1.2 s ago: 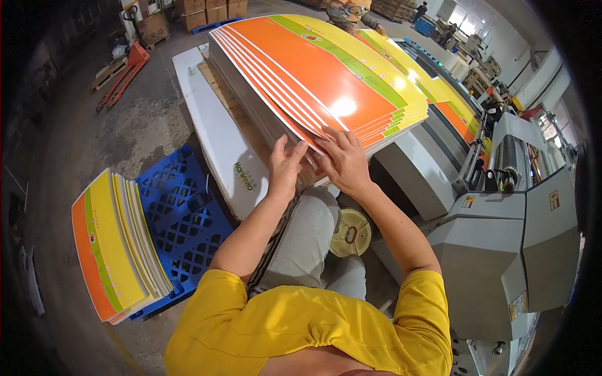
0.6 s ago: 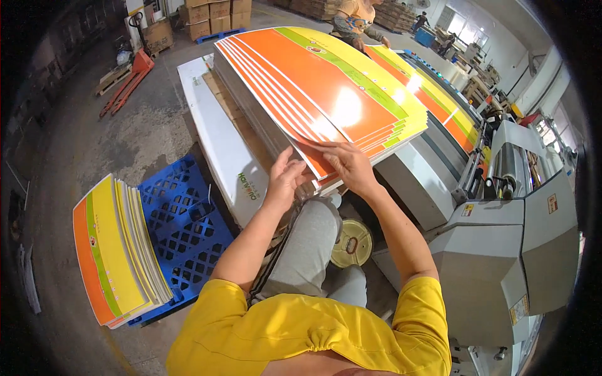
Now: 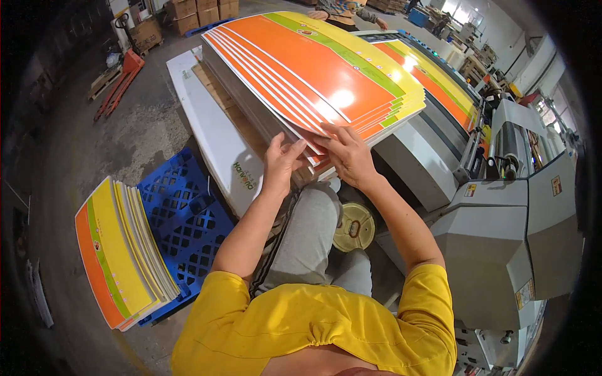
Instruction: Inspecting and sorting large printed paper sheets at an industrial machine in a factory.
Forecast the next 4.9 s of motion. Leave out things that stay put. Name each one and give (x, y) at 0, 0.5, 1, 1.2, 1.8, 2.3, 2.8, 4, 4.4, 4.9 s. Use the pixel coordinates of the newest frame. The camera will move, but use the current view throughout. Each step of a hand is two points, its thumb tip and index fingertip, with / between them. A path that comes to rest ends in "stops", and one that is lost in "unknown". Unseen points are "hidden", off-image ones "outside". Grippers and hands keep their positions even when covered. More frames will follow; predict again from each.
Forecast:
bunch of orange, green and yellow printed sheets: (315, 71) (317, 68) (320, 59) (318, 66) (316, 61) (314, 68) (316, 69) (316, 68) (315, 67) (318, 62)
left hand: (301, 141)/(287, 131) (297, 142)/(285, 130) (306, 154)/(309, 159) (307, 154)/(308, 156) (311, 155)/(310, 143) (299, 140)/(285, 129) (297, 140)/(289, 130) (297, 140)/(302, 135) (300, 147)/(300, 133) (306, 139)/(311, 147)
right hand: (330, 152)/(318, 137) (327, 142)/(326, 130) (328, 124)/(324, 117) (321, 143)/(319, 133) (329, 129)/(326, 121) (331, 149)/(313, 134) (330, 142)/(325, 128) (326, 153)/(318, 136) (323, 133)/(320, 125) (327, 116)/(328, 115)

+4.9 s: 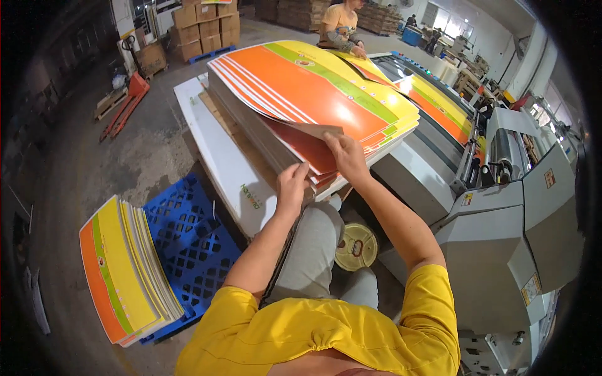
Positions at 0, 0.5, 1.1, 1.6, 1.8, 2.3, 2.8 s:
left hand: (306, 161)/(312, 168) (299, 162)/(307, 164) (300, 162)/(306, 161) (309, 170)/(313, 175) (306, 169)/(315, 177) (311, 176)/(314, 181) (307, 174)/(307, 182)
right hand: (325, 138)/(326, 138) (326, 161)/(322, 154) (317, 164)/(320, 158) (330, 159)/(336, 148) (324, 151)/(323, 141) (325, 162)/(321, 156) (325, 160)/(321, 152)

